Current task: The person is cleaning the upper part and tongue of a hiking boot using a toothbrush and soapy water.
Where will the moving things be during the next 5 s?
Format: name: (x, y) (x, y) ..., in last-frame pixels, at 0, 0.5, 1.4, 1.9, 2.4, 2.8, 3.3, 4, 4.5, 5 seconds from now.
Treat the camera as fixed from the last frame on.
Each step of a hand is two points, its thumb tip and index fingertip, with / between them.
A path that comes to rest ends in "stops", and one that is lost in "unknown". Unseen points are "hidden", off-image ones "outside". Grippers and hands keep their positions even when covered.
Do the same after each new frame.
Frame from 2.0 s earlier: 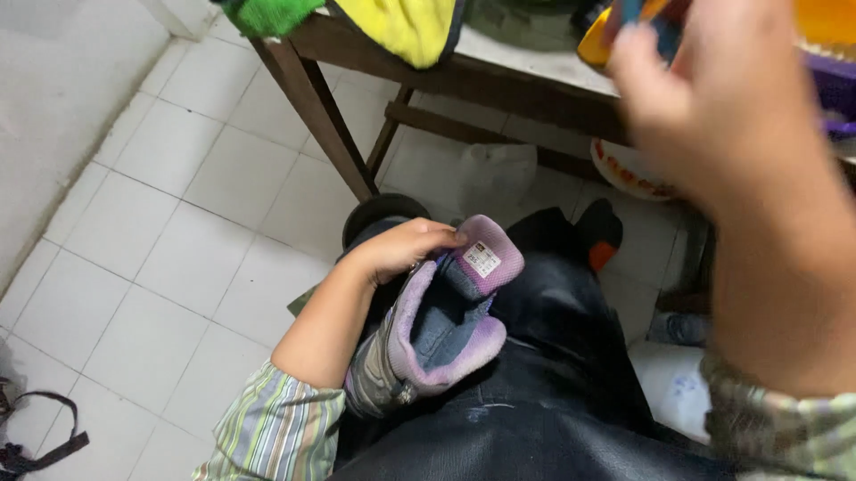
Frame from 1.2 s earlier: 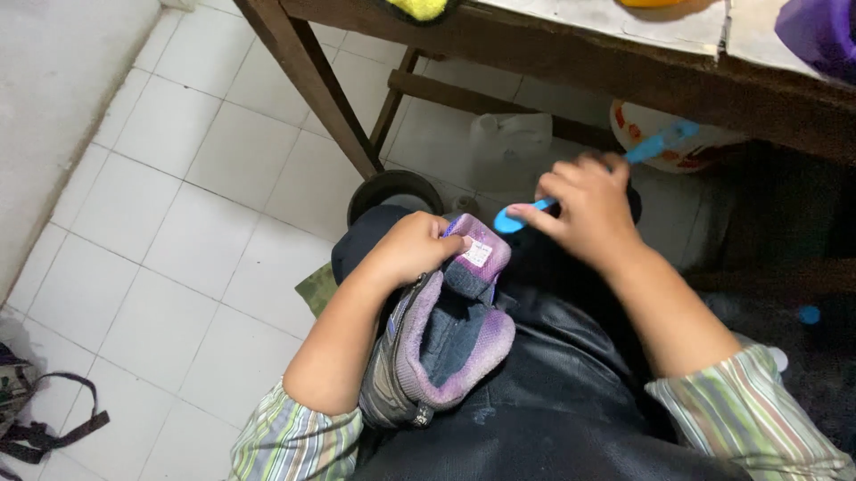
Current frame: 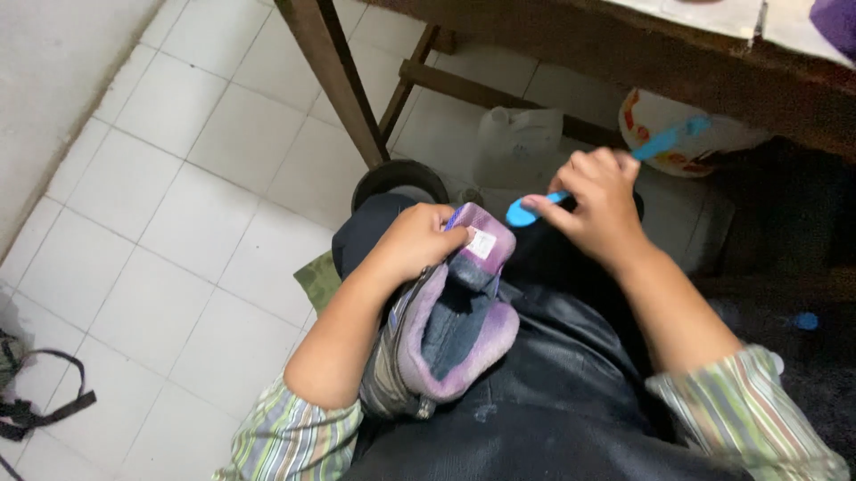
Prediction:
blue long-handled brush: (602, 171) (547, 210) (551, 209) (546, 212) (594, 157) (549, 193) (577, 163) (574, 177) (564, 183) (535, 200)
left hand: (467, 234)/(462, 241) (473, 238)/(470, 238) (478, 236)/(472, 245) (461, 224)/(465, 243) (456, 220)/(459, 244) (454, 227)/(456, 246) (452, 240)/(456, 243) (455, 219)/(462, 242) stops
right hand: (517, 210)/(545, 207) (490, 252)/(515, 246) (498, 245)/(522, 239) (487, 235)/(514, 233) (506, 193)/(532, 192) (489, 219)/(517, 213) (498, 192)/(523, 189) (501, 209)/(531, 205) (496, 210)/(520, 212) (482, 219)/(508, 213)

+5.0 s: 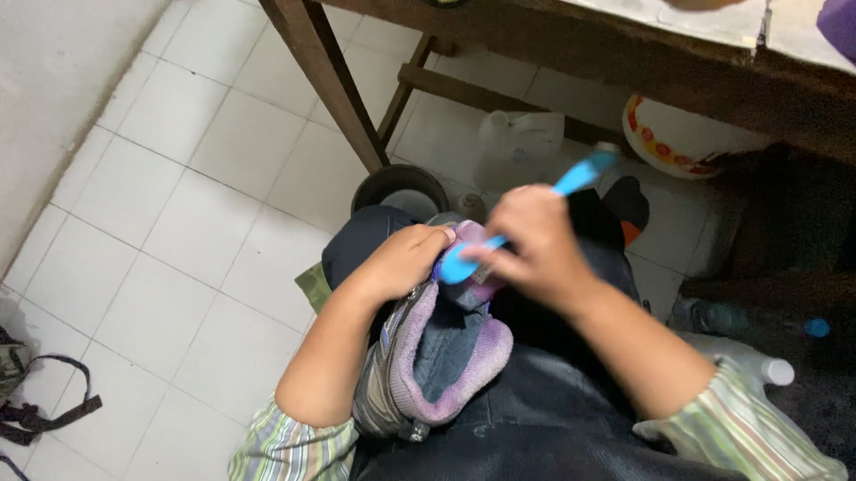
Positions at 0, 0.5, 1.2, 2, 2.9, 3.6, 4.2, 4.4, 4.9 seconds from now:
grey and purple hiking boot: (431, 343) (430, 346) (431, 343) (430, 340) (428, 344) (427, 342) (428, 339) (452, 298) (455, 150)
blue long-handled brush: (528, 214) (564, 177) (603, 171) (549, 237) (602, 199) (582, 223) (618, 203) (676, 186) outside
left hand: (443, 234)/(448, 262) (444, 235)/(451, 261) (438, 232)/(449, 257) (468, 238)/(472, 247) (461, 254)/(468, 248) (458, 252)/(468, 244) (458, 241)/(471, 241) (482, 172)/(487, 181) outside
right hand: (474, 234)/(501, 227) (487, 203)/(514, 201) (494, 216)/(524, 217) (489, 259)/(515, 255) (523, 227)/(548, 226) (528, 232)/(551, 233) (536, 216)/(567, 212) (558, 189)/(588, 172) outside

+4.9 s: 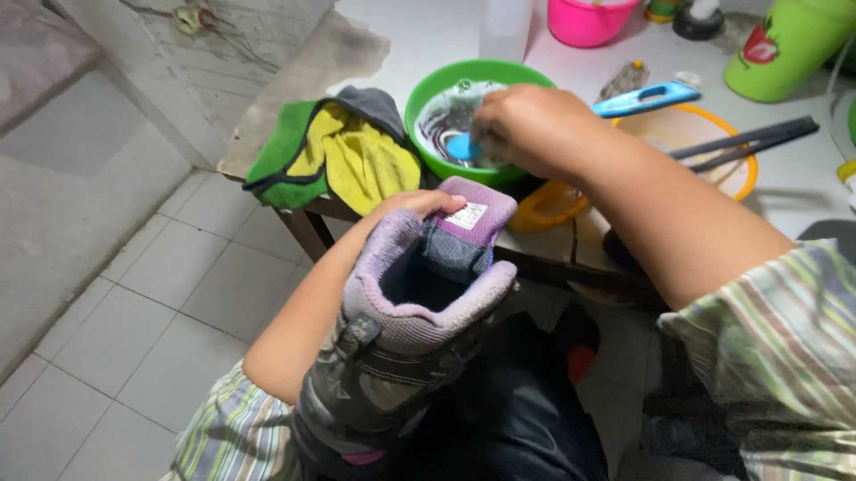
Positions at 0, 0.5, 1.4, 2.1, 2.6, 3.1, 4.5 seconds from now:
grey and purple hiking boot: (405, 327) (410, 330) (368, 476) outside stops
blue long-handled brush: (575, 116) (613, 97) (495, 354) (508, 333) (479, 367) (503, 337) (474, 369)
left hand: (462, 201)/(461, 211) (468, 205)/(471, 213) (409, 372)/(422, 368) (409, 384)/(418, 380) stops
right hand: (490, 139)/(487, 144) (523, 118)/(515, 123) (437, 374)/(436, 363) (461, 366)/(464, 362) (439, 406)/(442, 401) (456, 378)/(458, 371) (437, 416)/(440, 410)

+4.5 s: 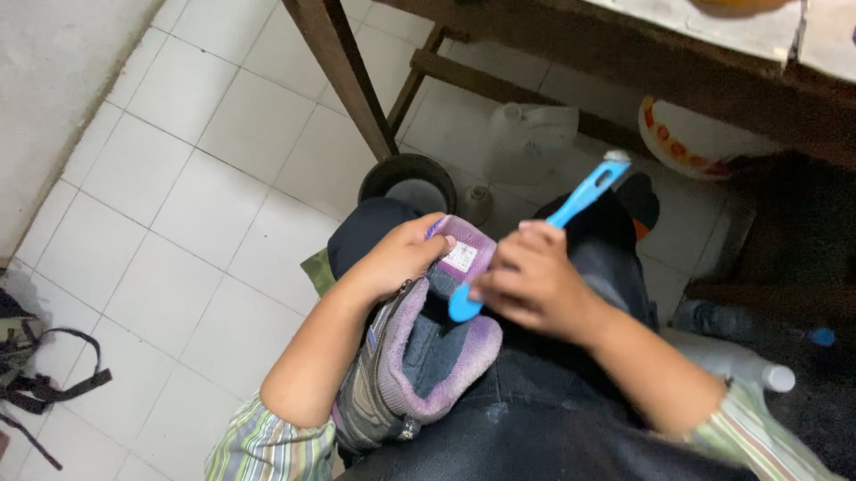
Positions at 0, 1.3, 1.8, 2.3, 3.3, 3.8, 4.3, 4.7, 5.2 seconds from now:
blue long-handled brush: (539, 235) (535, 234) (587, 183) (536, 225) (524, 213) (563, 187) (528, 201) (576, 179) (506, 223)
left hand: (447, 248)/(458, 244) (447, 248)/(458, 247) (447, 252)/(462, 248) (447, 250)/(459, 249) (450, 249)/(460, 249) (452, 251)/(462, 246) (445, 243)/(450, 246) (449, 236)/(459, 252) (440, 249)/(440, 250)
right hand: (483, 285)/(487, 278) (485, 282)/(487, 276) (513, 220)/(522, 220) (481, 263)/(492, 262) (472, 254)/(488, 254) (490, 228)/(505, 224) (472, 248)/(490, 230) (493, 223)/(513, 211) (453, 270)/(481, 252)

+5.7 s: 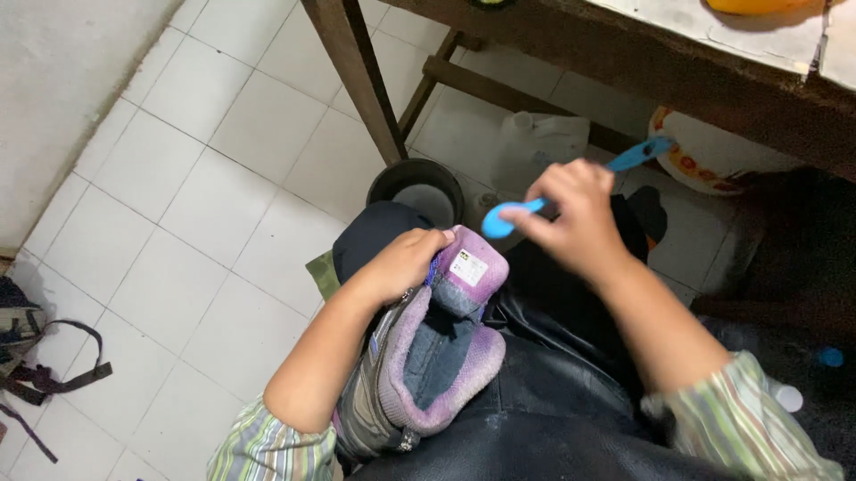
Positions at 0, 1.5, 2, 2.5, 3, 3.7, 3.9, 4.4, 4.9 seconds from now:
blue long-handled brush: (578, 184) (511, 188) (538, 170) (519, 177) (550, 179) (527, 200) (557, 176) (518, 208) (562, 172)
left hand: (449, 243)/(448, 251) (436, 236)/(438, 246) (439, 232)/(442, 250) (435, 233)/(440, 247) (442, 234)/(439, 248) (449, 243)/(449, 249) stops
right hand: (497, 225)/(523, 213) (454, 241)/(481, 228) (466, 219)/(493, 207) (464, 224)/(489, 214) (476, 222)/(503, 214) (471, 230)/(494, 220) (483, 206)/(505, 203) (468, 241)/(493, 228) (491, 205)/(511, 201)

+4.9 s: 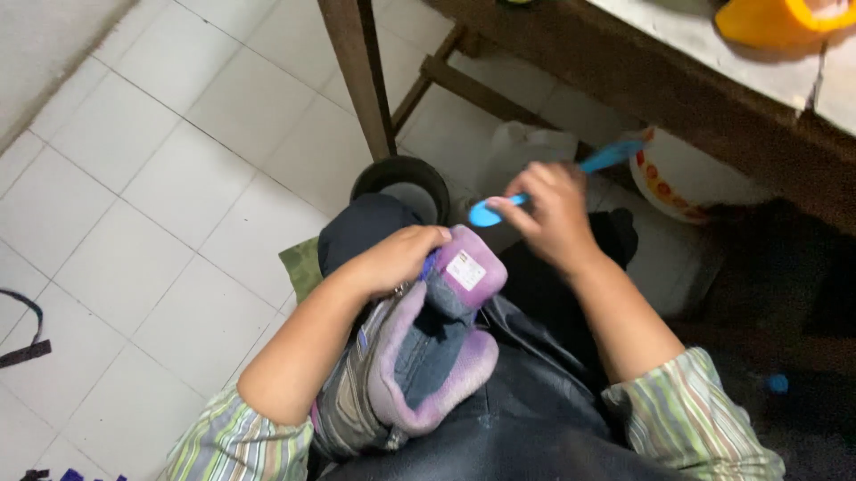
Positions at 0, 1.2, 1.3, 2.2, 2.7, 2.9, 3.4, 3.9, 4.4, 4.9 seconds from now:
blue long-handled brush: (559, 179) (541, 215) (585, 194) (539, 207) (553, 198) (547, 203) (552, 210) (558, 214) (562, 232) (549, 235)
left hand: (441, 243)/(446, 246) (469, 269)/(475, 263) (469, 267)/(478, 260) (460, 276)/(476, 262) (462, 274)/(473, 259) (462, 274)/(475, 253) (464, 278)/(486, 247) (452, 273)/(492, 248) (445, 276)/(496, 258) (444, 281)/(495, 264)
right hand: (486, 206)/(506, 204) (492, 243)/(515, 241) (515, 218)/(536, 221) (481, 234)/(507, 230) (497, 213)/(516, 218) (491, 221)/(511, 222) (508, 211)/(526, 220) (500, 236)/(520, 242) (503, 258)/(523, 259) (488, 263)/(508, 266)

